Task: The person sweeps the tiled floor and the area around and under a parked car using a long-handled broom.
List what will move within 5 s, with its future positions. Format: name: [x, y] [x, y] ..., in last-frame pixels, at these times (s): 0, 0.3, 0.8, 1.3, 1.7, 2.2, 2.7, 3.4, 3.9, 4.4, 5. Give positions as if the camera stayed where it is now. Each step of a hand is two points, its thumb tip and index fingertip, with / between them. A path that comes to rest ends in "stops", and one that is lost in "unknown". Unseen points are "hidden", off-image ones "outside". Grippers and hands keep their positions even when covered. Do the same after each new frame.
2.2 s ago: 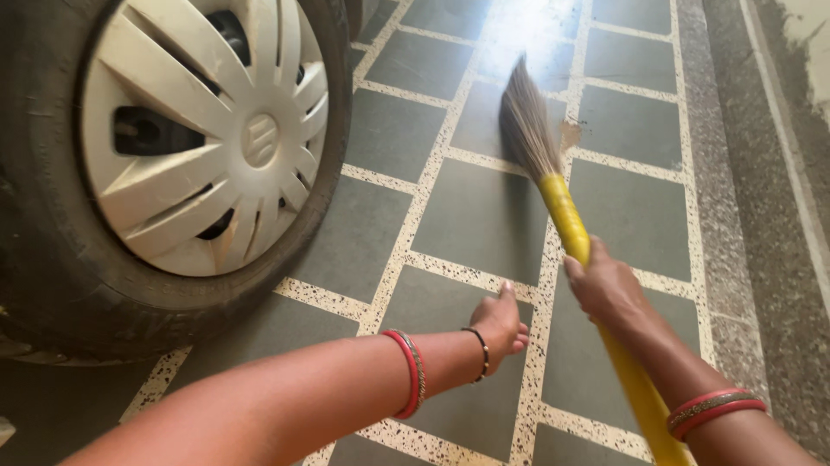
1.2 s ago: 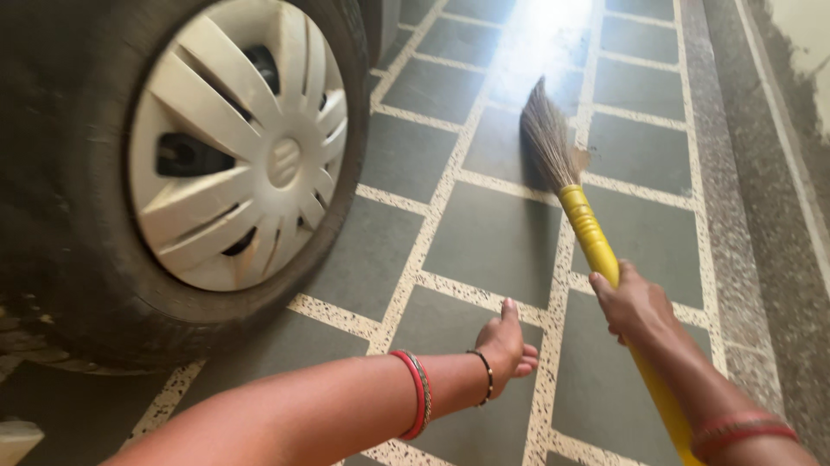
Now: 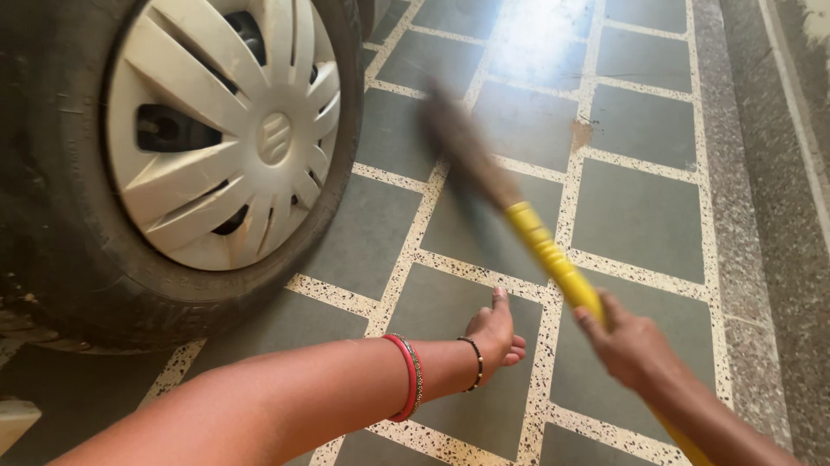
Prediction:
grass broom with yellow handle: [537, 238] [478, 258] [598, 220] [450, 240] [549, 225] [426, 240] [532, 242] [456, 276] [578, 243] [441, 256] [599, 235]
left hand: [499, 285]/[508, 321] [497, 287]/[507, 318] [502, 288]/[510, 319] [479, 287]/[502, 320] [495, 290]/[511, 318] [467, 297]/[504, 338] [485, 291]/[504, 324] [492, 304]/[505, 339] [503, 293]/[513, 324] stops
right hand: [579, 314]/[600, 291] [535, 325]/[549, 295] [617, 280]/[642, 268] [497, 303]/[511, 283] [567, 276]/[586, 272] [472, 297]/[493, 276] [562, 307]/[580, 294] [516, 346]/[531, 322] [612, 306]/[629, 302] [506, 323]/[518, 297] [623, 304]/[640, 305]

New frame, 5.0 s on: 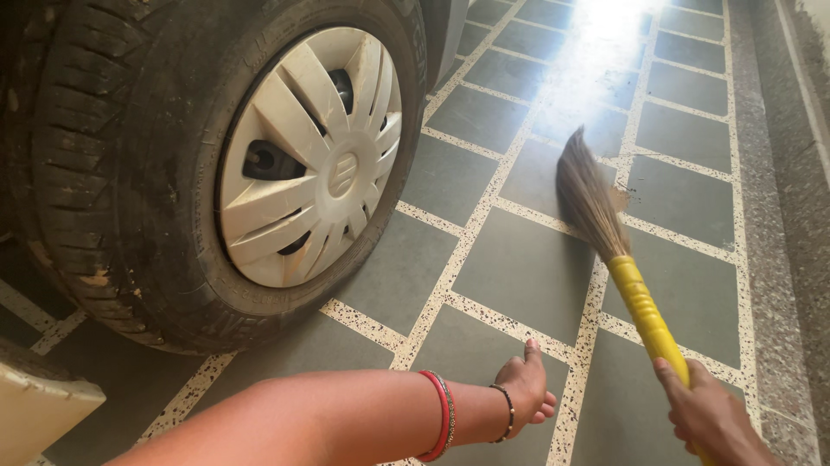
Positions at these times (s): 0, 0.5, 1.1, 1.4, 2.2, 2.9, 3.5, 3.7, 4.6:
grass broom with yellow handle: [637, 295] [520, 331] [641, 299] [490, 304] [583, 275] [582, 295] [493, 286] [472, 292] [515, 258]
left hand: [530, 339]/[537, 375] [535, 398]/[539, 413] [532, 357]/[535, 384] [530, 365]/[539, 387] [520, 366]/[527, 383] [510, 368]/[516, 381] [512, 344]/[528, 376] [510, 348]/[528, 379] [533, 349]/[553, 384]
right hand: [658, 369]/[676, 373] [579, 414]/[596, 395] [657, 376]/[677, 375] [549, 377]/[564, 360] [602, 355]/[619, 354] [612, 366]/[626, 366] [532, 362]/[543, 335] [516, 370]/[522, 325] [533, 325]/[553, 308]

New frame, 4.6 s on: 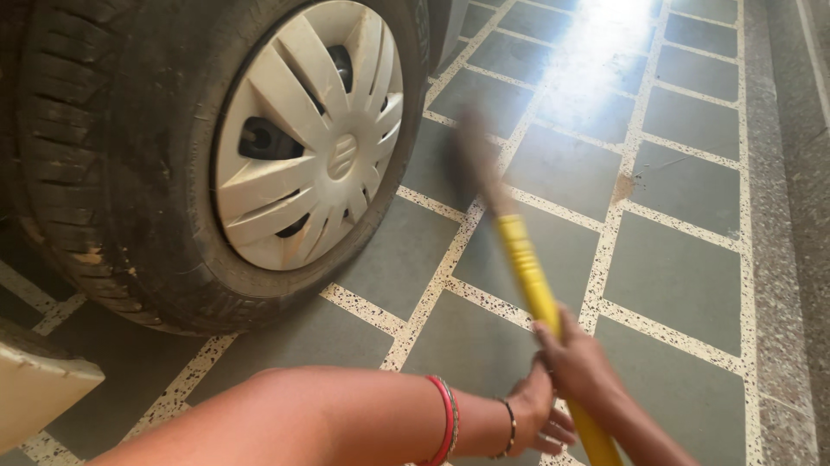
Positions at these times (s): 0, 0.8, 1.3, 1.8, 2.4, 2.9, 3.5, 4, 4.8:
grass broom with yellow handle: [523, 256] [680, 310] [649, 274] [642, 284] [625, 289] [595, 332] [620, 341] [570, 262] [551, 261]
left hand: [539, 351]/[558, 387] [581, 365]/[588, 410] [605, 352]/[601, 385] [599, 355]/[601, 388] [571, 356]/[575, 403] [537, 403]/[532, 442] [544, 389]/[543, 427] [533, 324]/[542, 376] [522, 320]/[538, 375]
right hand: [541, 326]/[561, 308] [628, 348]/[613, 352] [637, 318]/[614, 328] [633, 322]/[604, 332] [608, 328]/[585, 338] [568, 372]/[548, 381] [569, 367]/[550, 376] [549, 296]/[539, 314] [536, 295]/[528, 316]

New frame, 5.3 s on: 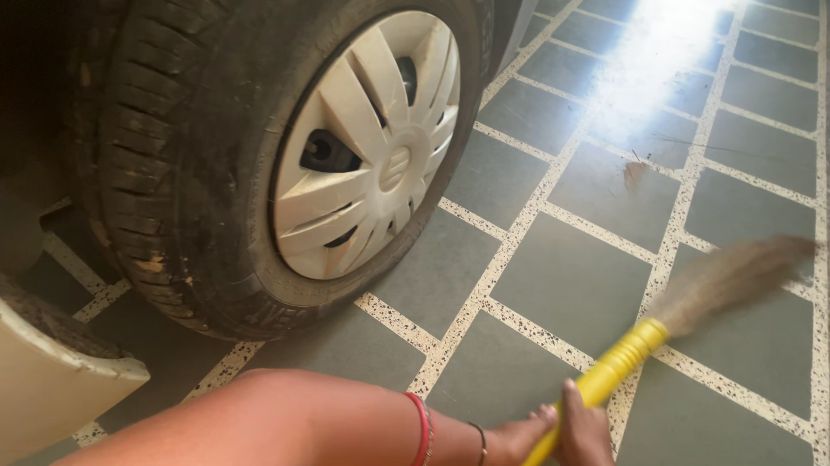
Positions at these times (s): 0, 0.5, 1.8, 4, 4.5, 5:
grass broom with yellow handle: [628, 353] [674, 289] [629, 288] hidden [660, 286] [568, 295]
left hand: [558, 404]/[561, 425] [615, 350]/[626, 409] [587, 349]/[595, 407] [563, 361]/[560, 404] [568, 368]/[563, 415] [548, 387]/[548, 416]
right hand: [572, 380]/[565, 392] [637, 333]/[625, 347] [586, 328]/[592, 332] unknown

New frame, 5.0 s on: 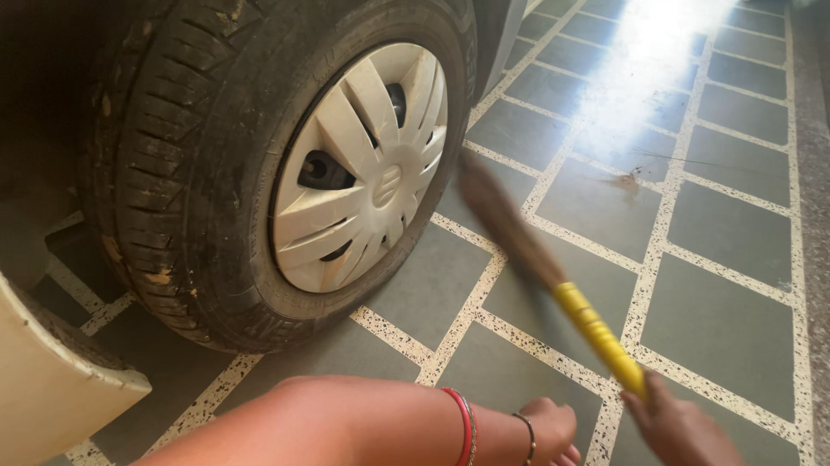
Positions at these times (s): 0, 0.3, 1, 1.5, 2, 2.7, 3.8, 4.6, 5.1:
grass broom with yellow handle: [584, 316] [660, 301] [595, 258] [554, 263] [601, 252] [584, 220] [520, 200] [534, 182] [553, 325]
left hand: [566, 410]/[566, 441] [566, 360]/[563, 396] [570, 311]/[566, 345] [558, 269]/[574, 298] [617, 280]/[621, 301] [619, 256]/[600, 274] [482, 231]/[488, 250] [523, 204]/[533, 236] [594, 349]/[593, 373]
right hand: [627, 396]/[648, 371] [669, 364]/[694, 367] [627, 326]/[636, 293] [589, 327]/[600, 270] [641, 331]/[652, 298] [633, 300]/[643, 280] [524, 219]/[527, 229] [559, 243]/[564, 246] [627, 428]/[648, 413]

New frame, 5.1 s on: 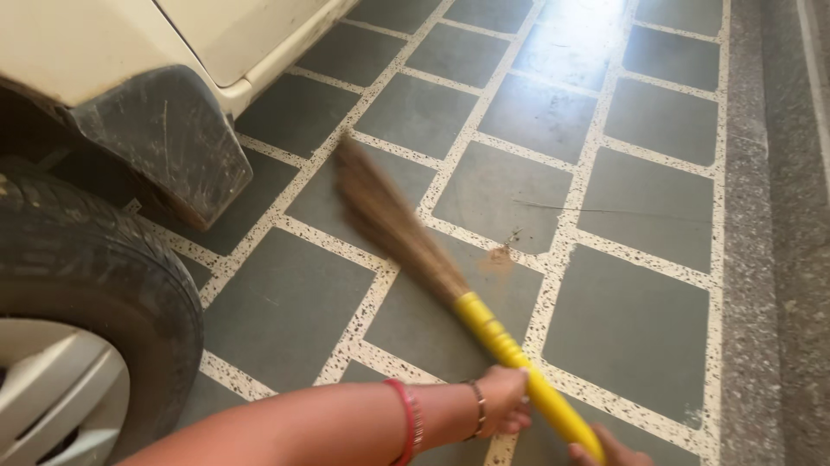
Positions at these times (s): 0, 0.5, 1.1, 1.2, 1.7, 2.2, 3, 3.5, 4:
grass broom with yellow handle: [490, 331] [580, 261] [544, 388] [563, 360] [545, 304] [538, 419] [601, 376] [538, 336] [554, 386]
left hand: [525, 368]/[528, 391] [517, 367]/[522, 381] [514, 432]/[516, 447] [513, 401]/[511, 420] [571, 378]/[544, 361] outside/[480, 448] outside [518, 403]/[503, 434] [508, 441]/outside
right hand: [569, 440]/[591, 417] [676, 376]/[692, 370] outside outside [530, 443]/[546, 403] [528, 419]/[526, 427] [572, 378]/[587, 384] [508, 347]/[530, 345] [516, 391]/[547, 396]

